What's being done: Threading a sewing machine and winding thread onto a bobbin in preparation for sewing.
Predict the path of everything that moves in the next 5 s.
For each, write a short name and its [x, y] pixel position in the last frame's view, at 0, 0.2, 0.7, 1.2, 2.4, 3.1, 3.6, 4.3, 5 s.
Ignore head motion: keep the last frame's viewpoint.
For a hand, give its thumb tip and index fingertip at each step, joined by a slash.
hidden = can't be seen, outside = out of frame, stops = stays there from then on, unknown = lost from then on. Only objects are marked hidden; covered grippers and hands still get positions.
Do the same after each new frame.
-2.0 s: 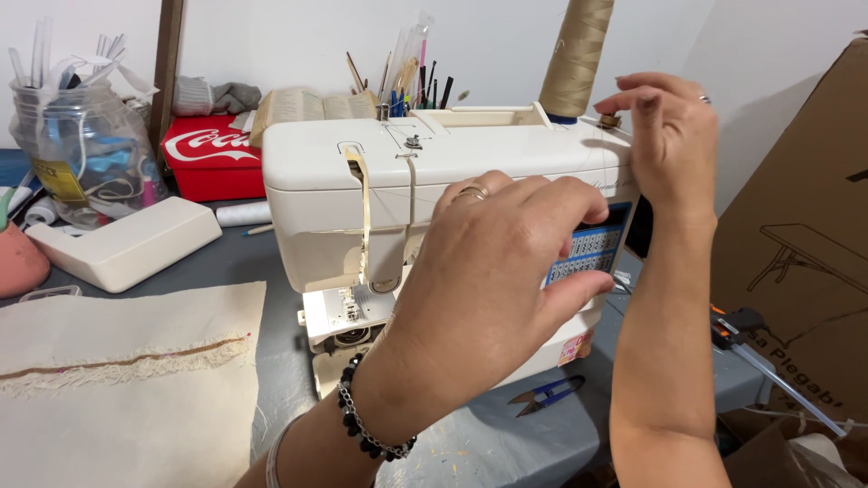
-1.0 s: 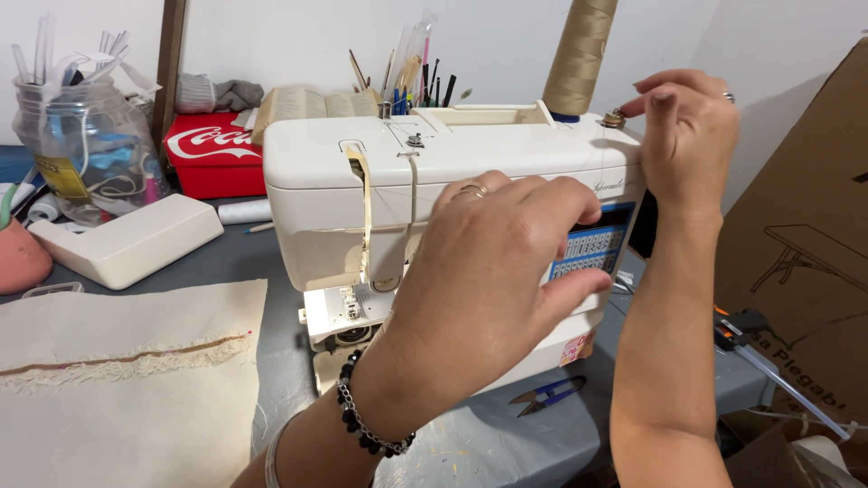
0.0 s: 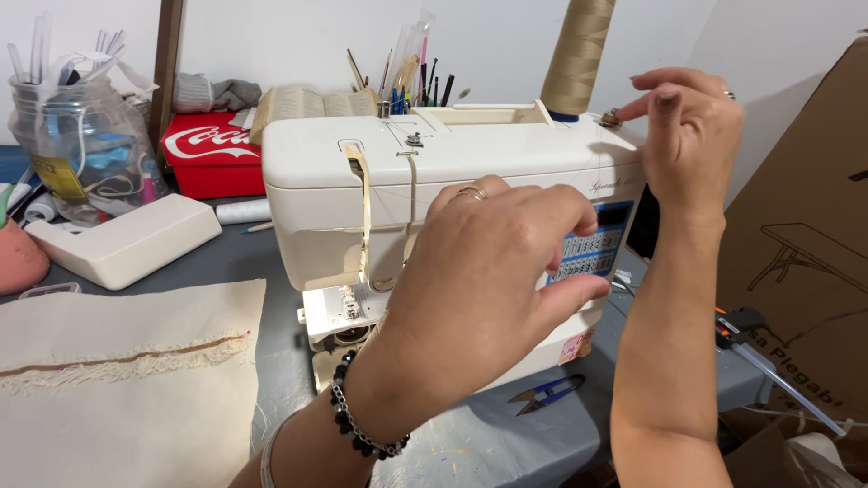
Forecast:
left hand: [600, 291]/[580, 238] [606, 296]/[582, 244] [609, 300]/[586, 245] [607, 305]/[587, 249] [603, 287]/[586, 225] [598, 277]/[591, 199] [560, 228]/[571, 177] [569, 271]/[536, 269] [645, 344]/[663, 262]

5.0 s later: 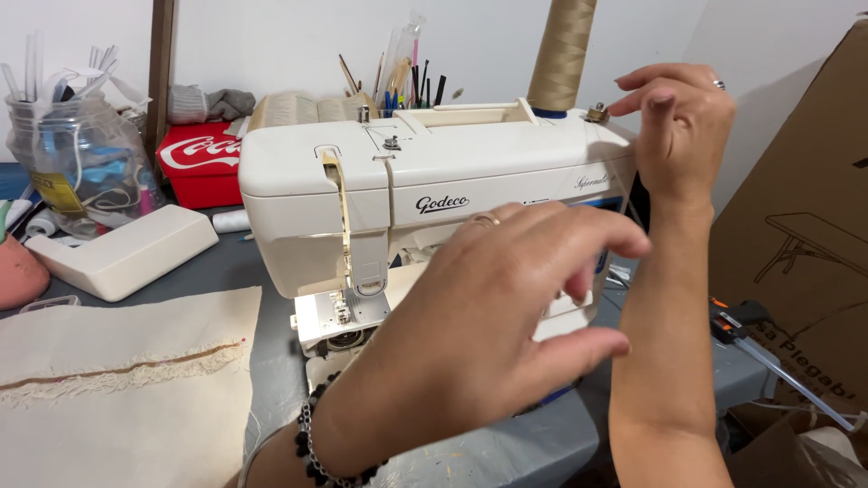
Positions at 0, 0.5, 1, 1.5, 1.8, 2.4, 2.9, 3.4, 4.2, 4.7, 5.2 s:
left hand: [625, 344]/[641, 260] [591, 292]/[587, 222] [572, 279]/[567, 225] [576, 277]/[574, 222] [579, 277]/[572, 217] [580, 273]/[572, 213] [572, 265]/[554, 215] [577, 280]/[555, 251] [577, 287]/[565, 268] [581, 305]/[577, 283] [574, 287]/[567, 269]
right hand: [656, 90]/[610, 109] [650, 92]/[612, 114] [654, 99]/[616, 70] [657, 106]/[613, 81] [655, 101]/[599, 79] [726, 74]/[625, 73] [677, 91]/[619, 78] [673, 102]/[619, 77] [658, 101]/[603, 80] [656, 106]/[607, 75] [660, 109]/[615, 78]

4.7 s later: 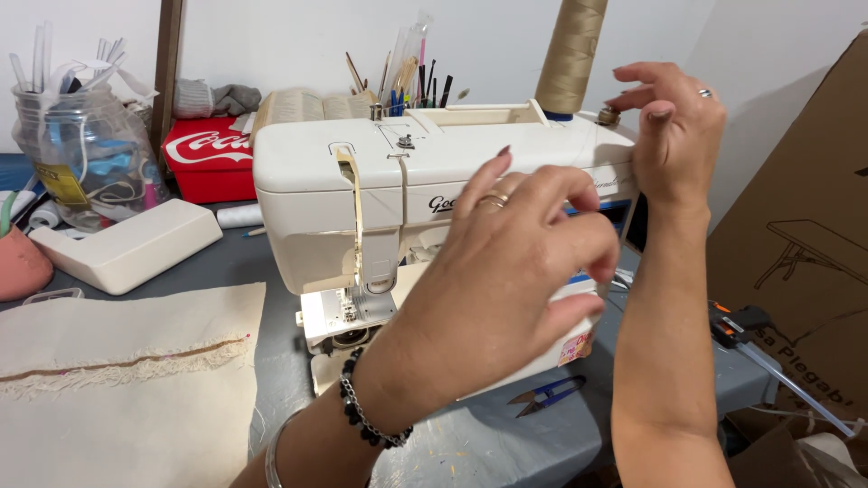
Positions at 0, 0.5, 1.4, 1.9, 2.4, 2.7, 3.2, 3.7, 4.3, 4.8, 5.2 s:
left hand: [588, 301]/[587, 279] [582, 284]/[577, 265] [586, 295]/[572, 265] [583, 295]/[573, 268] [585, 295]/[575, 268] [578, 292]/[574, 270] [576, 289]/[572, 267] [578, 291]/[567, 264] [576, 287]/[567, 264] [571, 285]/[565, 262] [577, 281]/[571, 268]
right hand: [665, 107]/[616, 76] [669, 110]/[623, 80] [660, 112]/[618, 88] [661, 117]/[623, 91] [659, 114]/[618, 93] [655, 110]/[616, 90] [652, 113]/[620, 94] [650, 112]/[621, 95] [656, 116]/[624, 97] [656, 115]/[621, 100] [650, 113]/[614, 96]

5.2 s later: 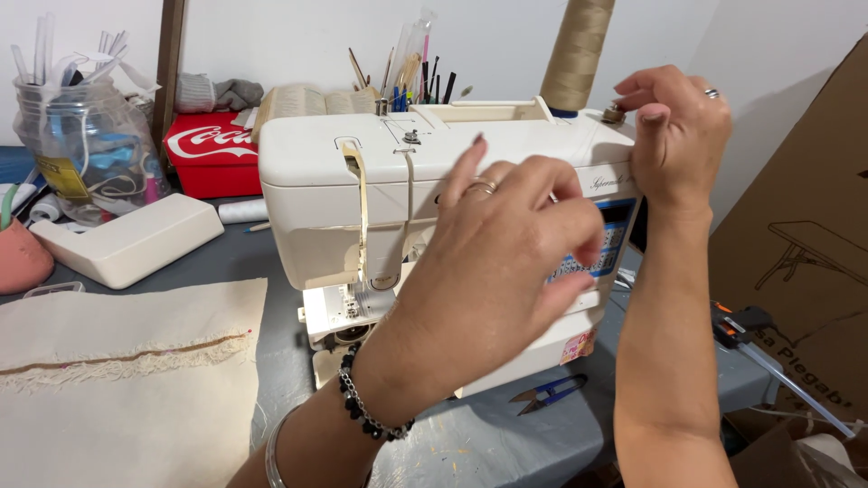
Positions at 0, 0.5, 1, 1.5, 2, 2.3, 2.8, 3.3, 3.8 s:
right hand: [658, 111]/[621, 94] [660, 116]/[630, 97] [662, 118]/[631, 99] [660, 115]/[617, 95] [664, 111]/[619, 95] [655, 108]/[606, 96] [670, 116]/[615, 101] [666, 107]/[613, 92] [683, 105]/[625, 93]

